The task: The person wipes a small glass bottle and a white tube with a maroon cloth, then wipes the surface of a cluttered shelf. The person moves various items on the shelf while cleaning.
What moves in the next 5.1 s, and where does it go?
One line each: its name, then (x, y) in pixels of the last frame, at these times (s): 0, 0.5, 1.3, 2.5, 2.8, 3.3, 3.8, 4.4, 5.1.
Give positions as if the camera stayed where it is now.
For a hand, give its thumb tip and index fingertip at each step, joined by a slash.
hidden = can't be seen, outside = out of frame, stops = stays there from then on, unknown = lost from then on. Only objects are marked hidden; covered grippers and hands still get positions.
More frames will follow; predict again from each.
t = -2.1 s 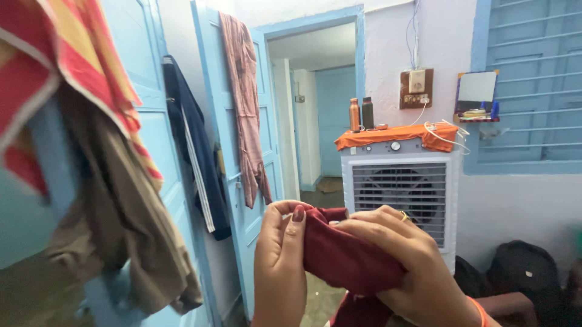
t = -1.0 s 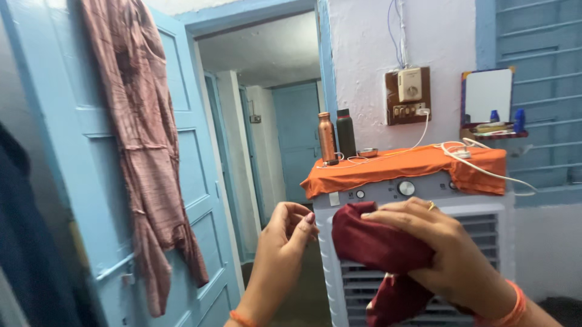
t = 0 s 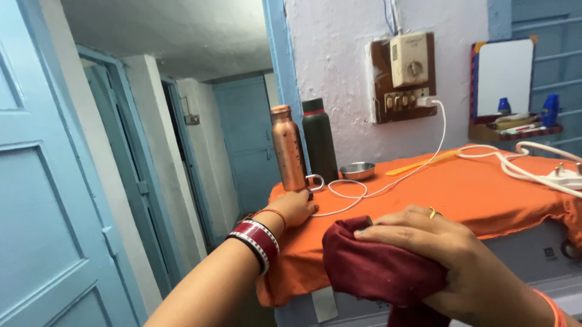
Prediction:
maroon patterned cloth: (380, 270) (380, 262) (381, 250) outside hidden hidden hidden hidden hidden
black padlock with silver shackle: (309, 193) (334, 181) (332, 164) hidden hidden hidden hidden hidden hidden
left hand: (316, 208)/(308, 199) (304, 207)/(296, 199) (285, 187)/(264, 179) unknown
right hand: (403, 285)/(366, 234) (399, 282)/(366, 231) (399, 267)/(371, 215) outside unknown

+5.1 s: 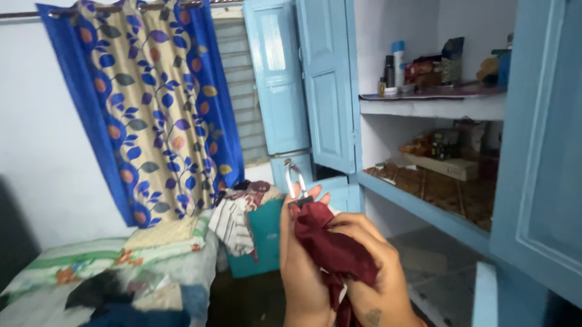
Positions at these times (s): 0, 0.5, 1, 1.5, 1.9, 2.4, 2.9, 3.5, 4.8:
maroon patterned cloth: (332, 247) (317, 171) (336, 144) (358, 132) (375, 120) (379, 114) (441, 112) (488, 106) (473, 115)
black padlock with silver shackle: (301, 200) (296, 156) (320, 135) (347, 110) (365, 106) (371, 98) (377, 91) hidden (512, 103)
left hand: (287, 216)/(310, 194) (298, 163)/(300, 149) (325, 144)/(326, 134) (348, 116)/(356, 111) (372, 125)/(368, 105) (374, 113)/(371, 89) (387, 97)/(393, 86) (470, 100)/(474, 98) (513, 108)/(525, 104)
right hand: (357, 279)/(327, 237) (313, 182)/(315, 160) (332, 147)/(335, 135) (360, 140)/(358, 124) (378, 130)/(374, 111) (380, 123)/(375, 104) (442, 119)/(438, 103) (483, 107)/(495, 100) (465, 116)/(479, 108)

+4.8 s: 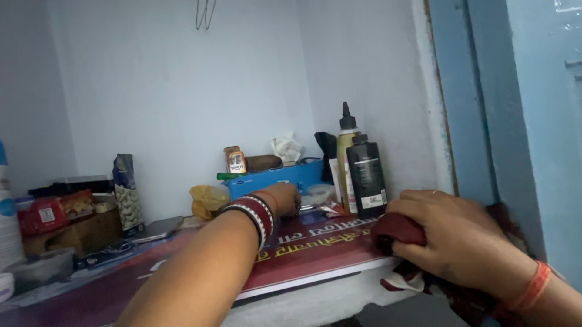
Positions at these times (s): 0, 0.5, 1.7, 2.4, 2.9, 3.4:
maroon patterned cloth: (405, 241) (406, 236) (136, 262) (140, 268) (146, 267) (152, 267)
black padlock with silver shackle: (301, 208) (288, 211) (280, 212) stops
left hand: (294, 215)/(297, 206) (239, 238)/(234, 216) (118, 228)/(142, 223) (158, 244)/(146, 237) (158, 247)/(145, 235) (156, 257)/(158, 224)
right hand: (392, 248)/(390, 223) (394, 243)/(398, 220) (271, 215)/(267, 204) (293, 206)/(272, 206) (284, 216)/(276, 210) (277, 212)/(271, 208)

